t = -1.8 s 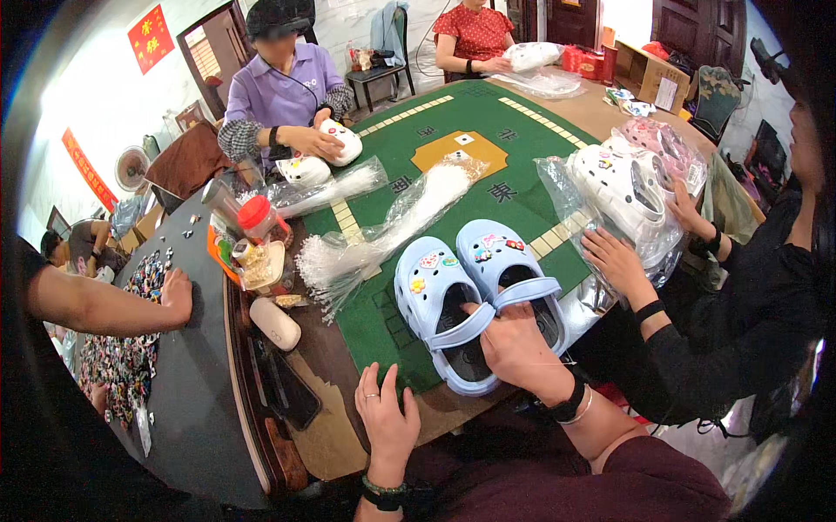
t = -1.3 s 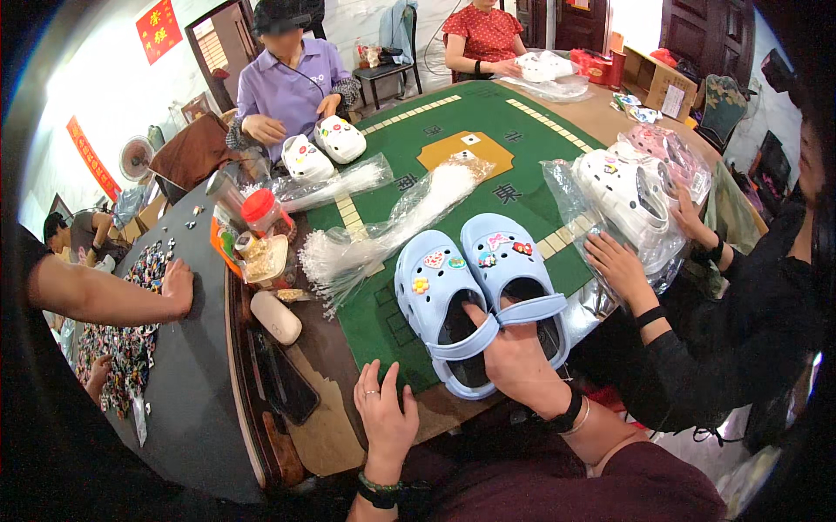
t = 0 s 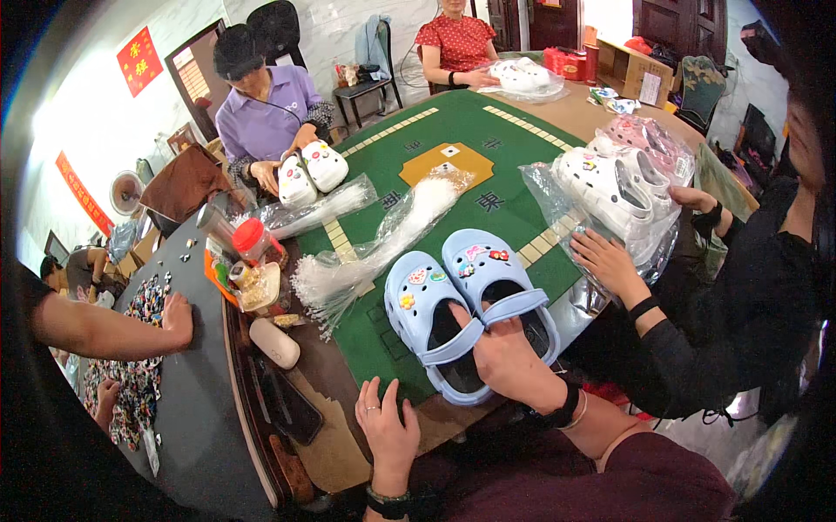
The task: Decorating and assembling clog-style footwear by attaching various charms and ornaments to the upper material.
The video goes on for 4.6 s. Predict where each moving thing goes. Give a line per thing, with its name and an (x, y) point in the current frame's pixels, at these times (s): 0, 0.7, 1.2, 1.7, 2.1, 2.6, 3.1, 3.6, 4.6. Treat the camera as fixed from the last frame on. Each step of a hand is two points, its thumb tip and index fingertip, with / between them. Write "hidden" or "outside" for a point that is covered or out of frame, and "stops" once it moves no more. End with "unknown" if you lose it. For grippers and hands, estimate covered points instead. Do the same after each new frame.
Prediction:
left hand: (406, 405)/(394, 384) (394, 367)/(385, 334) (393, 332)/(401, 289) (422, 308)/(443, 270) (418, 315)/(437, 273) (422, 304)/(442, 272) (416, 312)/(435, 278) (425, 306)/(424, 271) (425, 308)/(426, 275)
right hand: (481, 346)/(460, 309) (485, 357)/(466, 316) (480, 360)/(461, 319) (479, 357)/(461, 316) (478, 358)/(458, 318) (484, 355)/(457, 318) (483, 352)/(458, 317) (494, 343)/(465, 309) (496, 334)/(469, 302)

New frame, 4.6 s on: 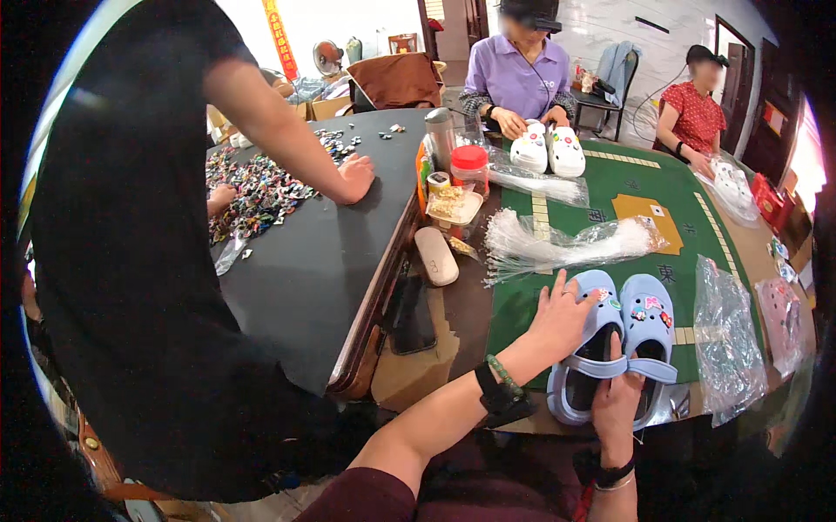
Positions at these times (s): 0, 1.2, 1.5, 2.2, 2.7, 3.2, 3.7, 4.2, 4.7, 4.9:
pair of light blue clogs with charms: (619, 342) (610, 342) (613, 339) (610, 338) (603, 349) (592, 354) (589, 357) (525, 372) (531, 378) (534, 382)
left hand: (577, 317)/(594, 292) (528, 373)/(542, 329) (532, 369)/(546, 328) (533, 391)/(548, 349) (535, 388)/(541, 354) (570, 405)/(556, 343) (564, 436)/(557, 367) unknown
right hand: (612, 375)/(617, 336) (599, 373)/(608, 336) (609, 370)/(614, 332) (616, 373)/(615, 339) (616, 402)/(620, 371) (590, 368)/(616, 334) (571, 402)/(584, 368) (540, 423)/(544, 400) (539, 436)/(540, 406) (540, 440)/(541, 407)

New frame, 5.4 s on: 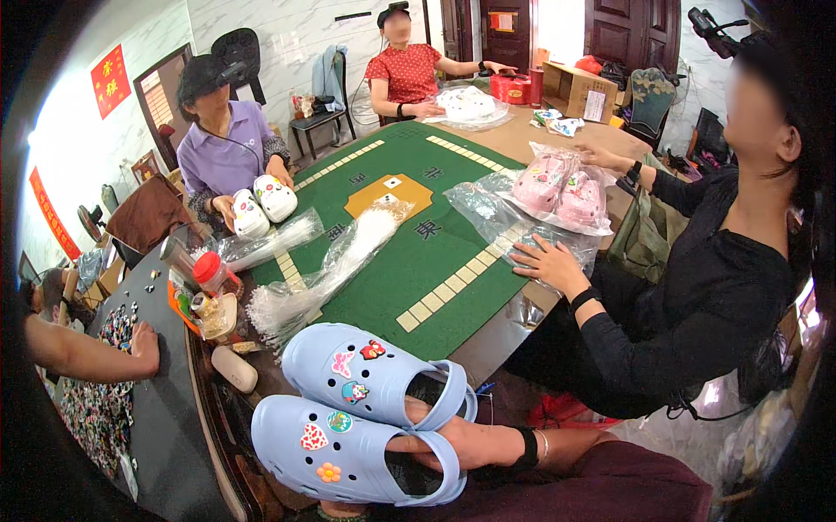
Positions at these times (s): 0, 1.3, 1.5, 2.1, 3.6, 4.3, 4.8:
pair of light blue clogs with charms: (363, 416) (367, 441) (367, 438) (360, 417) (358, 400) (383, 376) (384, 375)
right hand: (411, 457)/(377, 441) (414, 476)/(380, 466) (415, 471)/(380, 461) (414, 455)/(381, 442) (401, 442)/(379, 423) (385, 400)/(356, 373) (387, 406)/(360, 375)

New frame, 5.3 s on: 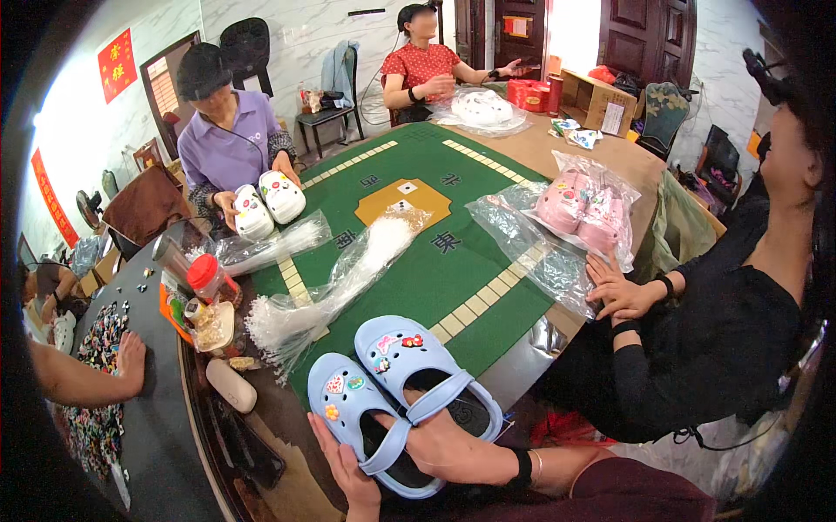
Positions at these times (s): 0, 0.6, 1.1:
left hand: (339, 446)/(318, 416) (344, 448)/(318, 419) (359, 472)/(332, 423)

